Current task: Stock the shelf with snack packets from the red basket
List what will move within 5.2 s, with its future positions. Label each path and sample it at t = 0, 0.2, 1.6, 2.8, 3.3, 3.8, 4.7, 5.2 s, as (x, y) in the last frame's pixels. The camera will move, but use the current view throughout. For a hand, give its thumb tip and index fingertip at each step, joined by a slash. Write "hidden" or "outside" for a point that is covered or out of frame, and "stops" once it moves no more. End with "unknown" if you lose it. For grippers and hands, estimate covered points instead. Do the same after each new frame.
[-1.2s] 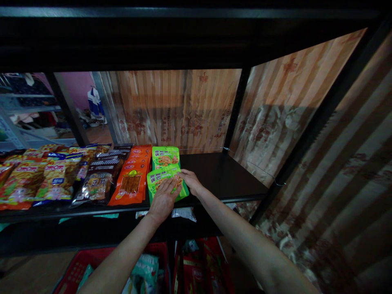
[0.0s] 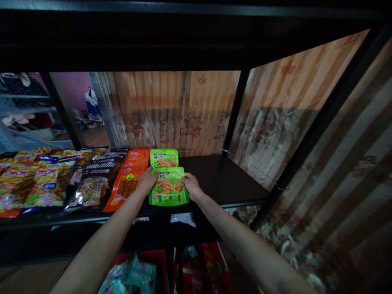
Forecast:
right hand: (181, 177)/(179, 176) (180, 177)/(178, 177) (173, 170)/(171, 165) (177, 171)/(176, 165) (175, 169)/(176, 164) (174, 170)/(175, 164) (173, 169)/(175, 162) (174, 169)/(174, 166)

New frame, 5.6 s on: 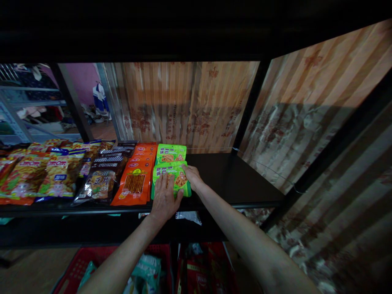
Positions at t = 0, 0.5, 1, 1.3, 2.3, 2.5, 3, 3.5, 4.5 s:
left hand: (180, 190)/(173, 176) (177, 189)/(170, 176) (175, 188)/(170, 176) (176, 187)/(171, 176) (182, 186)/(180, 176) (178, 178)/(175, 172) (180, 182)/(178, 173) (177, 182)/(175, 174) (199, 240)/(209, 235)

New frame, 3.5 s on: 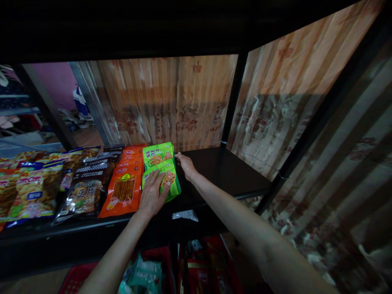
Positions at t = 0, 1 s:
left hand: (168, 184)/(165, 175) (194, 241)/(203, 233)
right hand: (177, 153)/(172, 156) (188, 193)/(183, 190)

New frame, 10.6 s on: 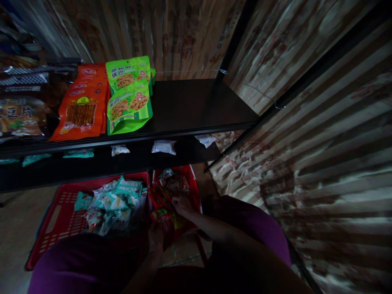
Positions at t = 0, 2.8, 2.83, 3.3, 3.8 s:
red and yellow snack packet: (167, 218) (179, 194) (179, 194) (182, 189) (185, 184)
right hand: (174, 203)/(172, 208) (183, 199)/(176, 193) (183, 197)/(178, 191) unknown

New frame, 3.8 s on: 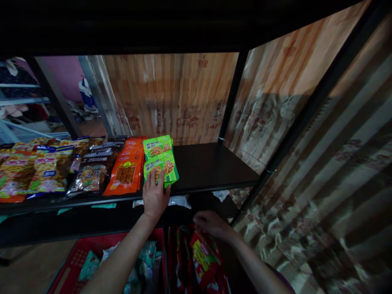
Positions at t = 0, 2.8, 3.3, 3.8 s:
green snack pouch: (160, 170) (212, 144) (212, 140) (212, 140)
green snack pouch: (158, 148) (158, 148) (159, 150) (202, 149)
left hand: (167, 185)/(163, 170) (201, 145)/(201, 146) unknown
right hand: (195, 218)/(195, 223) (222, 142)/(224, 141) (168, 150)/(169, 150) (213, 149)/(214, 149)

